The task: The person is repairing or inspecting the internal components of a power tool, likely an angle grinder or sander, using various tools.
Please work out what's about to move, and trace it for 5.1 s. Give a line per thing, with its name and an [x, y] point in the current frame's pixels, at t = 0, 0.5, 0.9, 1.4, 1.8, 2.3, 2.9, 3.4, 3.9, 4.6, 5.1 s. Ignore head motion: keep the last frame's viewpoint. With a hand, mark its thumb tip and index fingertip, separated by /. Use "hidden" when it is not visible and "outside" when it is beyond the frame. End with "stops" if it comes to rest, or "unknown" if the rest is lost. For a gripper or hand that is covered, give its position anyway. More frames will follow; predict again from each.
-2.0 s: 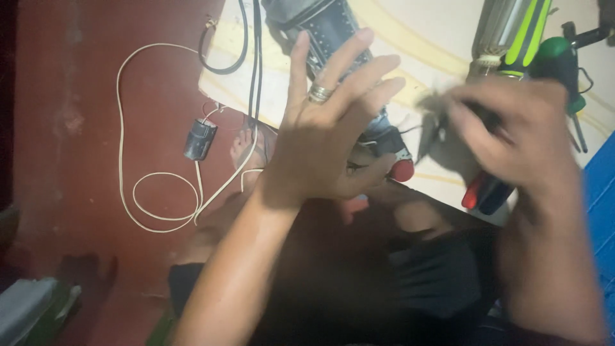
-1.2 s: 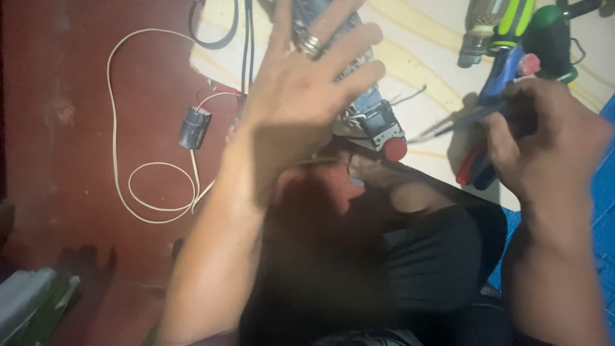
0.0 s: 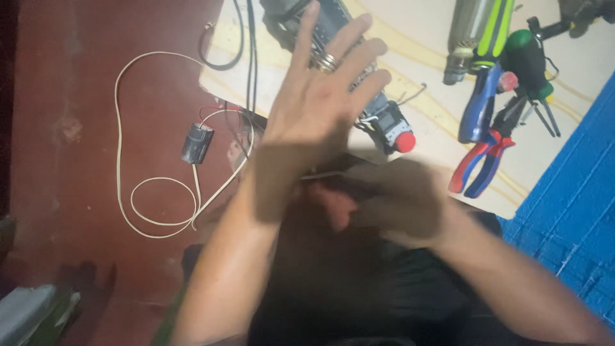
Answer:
angle grinder body with red switch: [346, 58] [333, 58] [329, 57] [333, 60] [336, 52] [337, 52] [336, 50] [337, 50] [334, 47] [329, 49] [320, 50]
black test probe with lead: [395, 108] [425, 17] [412, 51] [413, 59] [440, 37] [438, 66] [445, 72] [493, 17] [392, 39] stops
left hand: [354, 98]/[377, 76] [397, 142]/[384, 60] [399, 128]/[379, 67] [382, 139]/[385, 89] [383, 125]/[383, 72] [397, 138]/[396, 80] [396, 124]/[395, 84] [382, 134]/[390, 60] [367, 65]/[361, 32] [378, 86]/[382, 68] [377, 76]/[376, 70]
right hand: [360, 222]/[354, 215] [433, 53]/[419, 63] [419, 71]/[409, 83] [410, 81]/[403, 89] [439, 68]/[427, 74] [430, 80]/[423, 80] [427, 91]/[417, 90] [474, 43]/[452, 51] [377, 97]/[396, 83] [396, 92]/[401, 78] [425, 94]/[429, 89]

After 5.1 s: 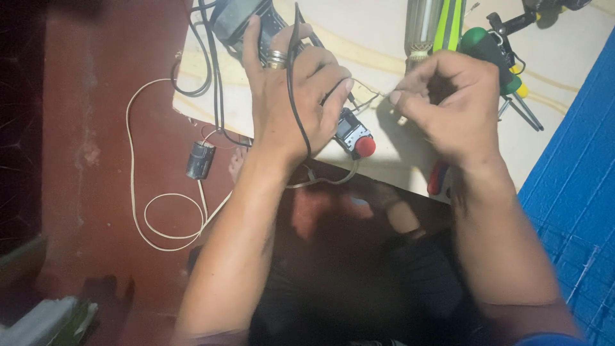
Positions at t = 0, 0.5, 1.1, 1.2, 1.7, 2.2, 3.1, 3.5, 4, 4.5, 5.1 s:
angle grinder body with red switch: [293, 67] [289, 67] [299, 64] [296, 65] [294, 55] [310, 58] [317, 56] [316, 64] [334, 58] [346, 52] [351, 47]
left hand: [346, 84]/[345, 79] [346, 85]/[347, 81] [326, 104]/[337, 53] [310, 98]/[324, 64] [349, 136]/[332, 129] [330, 162]/[319, 155] [313, 75]/[281, 59] [317, 46]/[317, 49] [334, 33]/[332, 24] [339, 30]/[315, 27] [307, 44]/[302, 33]
right hand: [397, 96]/[400, 91] [385, 95]/[392, 89] [374, 87]/[374, 73] [367, 88]/[369, 79] [342, 63]/[337, 29] [335, 51]/[345, 19] [348, 128]/[378, 89] [353, 134]/[344, 122] [334, 135]/[342, 118] [322, 132]/[363, 127] [392, 65]/[396, 70]

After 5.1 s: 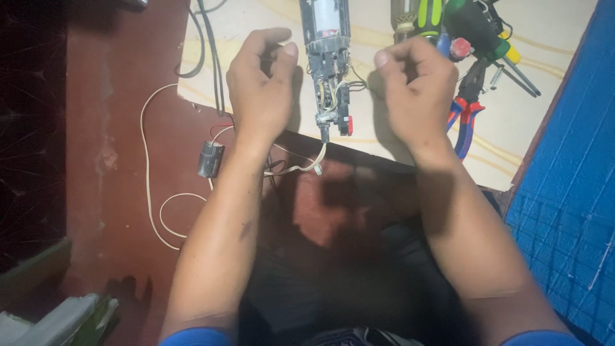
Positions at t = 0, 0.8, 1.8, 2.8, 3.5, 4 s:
left hand: [291, 47]/[286, 36] [321, 75]/[308, 89] [326, 96]/[316, 101] [198, 60]/[168, 34] [243, 57]/[240, 57] [356, 27]/[294, 8]
right hand: [380, 59]/[385, 64] [374, 48]/[374, 45] [371, 76]/[366, 63] [407, 37]/[415, 32] [373, 48]/[375, 42] [362, 61]/[358, 44]

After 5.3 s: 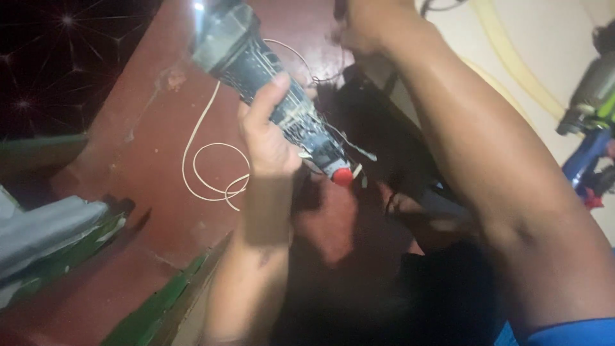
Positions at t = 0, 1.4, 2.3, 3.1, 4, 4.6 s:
angle grinder body with red switch: [264, 85] [202, 52] [219, 59] [384, 76] [387, 77] [389, 72]
red test probe with lead: hidden hidden outside [419, 126] [410, 119] [409, 115]
left hand: [278, 80]/[279, 66] [212, 49]/[219, 51] [206, 42]/[233, 40] [336, 50]/[363, 35] [334, 54]/[360, 37] [333, 54]/[361, 33]
right hand: [330, 35]/[341, 14] [316, 97]/[324, 89] outside [424, 146]/[415, 138] [418, 137]/[404, 132] [416, 133]/[401, 127]

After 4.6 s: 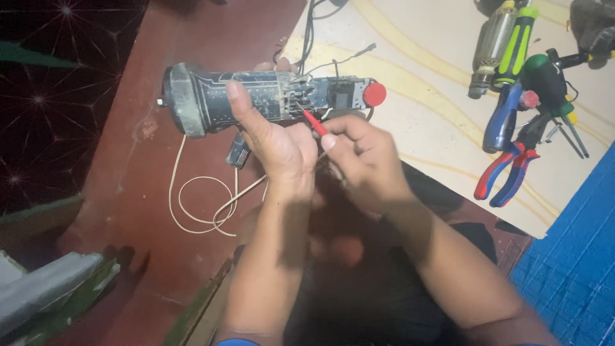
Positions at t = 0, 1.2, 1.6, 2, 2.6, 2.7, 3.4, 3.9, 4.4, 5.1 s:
angle grinder body with red switch: [264, 96] [259, 94] [264, 93] [300, 77] [290, 97] [277, 94] stops
red test probe with lead: [318, 127] [317, 136] [352, 129] [357, 112] [393, 90] [385, 111] [329, 134] [326, 131] [324, 131] [358, 136]
left hand: [227, 92]/[260, 71] [224, 90]/[254, 67] [232, 87]/[253, 68] [298, 88]/[285, 67] [281, 74]/[294, 67] [267, 69]/[273, 62] [254, 79]/[264, 70] [252, 81]/[262, 68] [241, 83]/[258, 62] [258, 84]/[262, 58]
right hand: [328, 140]/[317, 139] [333, 148]/[319, 152] [353, 143]/[348, 133] [333, 137]/[366, 78] [388, 118]/[386, 96] [385, 128]/[380, 121] [336, 148]/[328, 150] [332, 146]/[323, 149] [331, 147]/[321, 153] [368, 135]/[353, 153]

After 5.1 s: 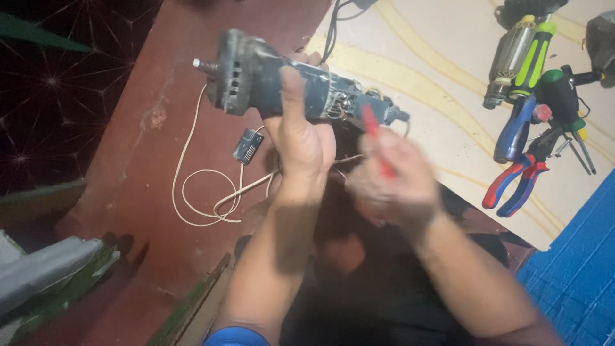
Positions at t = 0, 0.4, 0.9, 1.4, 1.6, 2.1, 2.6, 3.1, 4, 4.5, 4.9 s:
angle grinder body with red switch: [298, 91] [291, 89] [297, 86] [336, 90] [359, 87] [366, 98] [375, 120] [374, 120] [373, 123] [372, 125] [369, 124]
red test probe with lead: [376, 139] [354, 142] [396, 129] [395, 113] [402, 114] [456, 101] [417, 135] [423, 136] [424, 144] [422, 138] [413, 138]
left hand: [283, 82]/[286, 57] [299, 85]/[293, 65] [278, 76]/[289, 61] [340, 75]/[334, 60] [359, 76]/[360, 60] [355, 68]/[375, 62] [376, 84]/[398, 86] [378, 84]/[391, 94] [376, 86]/[387, 90] [376, 89]/[388, 101] [375, 88]/[383, 93]
right hand: [385, 139]/[370, 155] [365, 147]/[347, 165] [378, 144]/[380, 140] [366, 150]/[375, 116] [372, 149]/[381, 117] [445, 122]/[452, 85] [425, 140]/[424, 134] [417, 142]/[424, 136] [386, 151]/[393, 146] [420, 139]/[413, 127] [417, 138]/[408, 129]

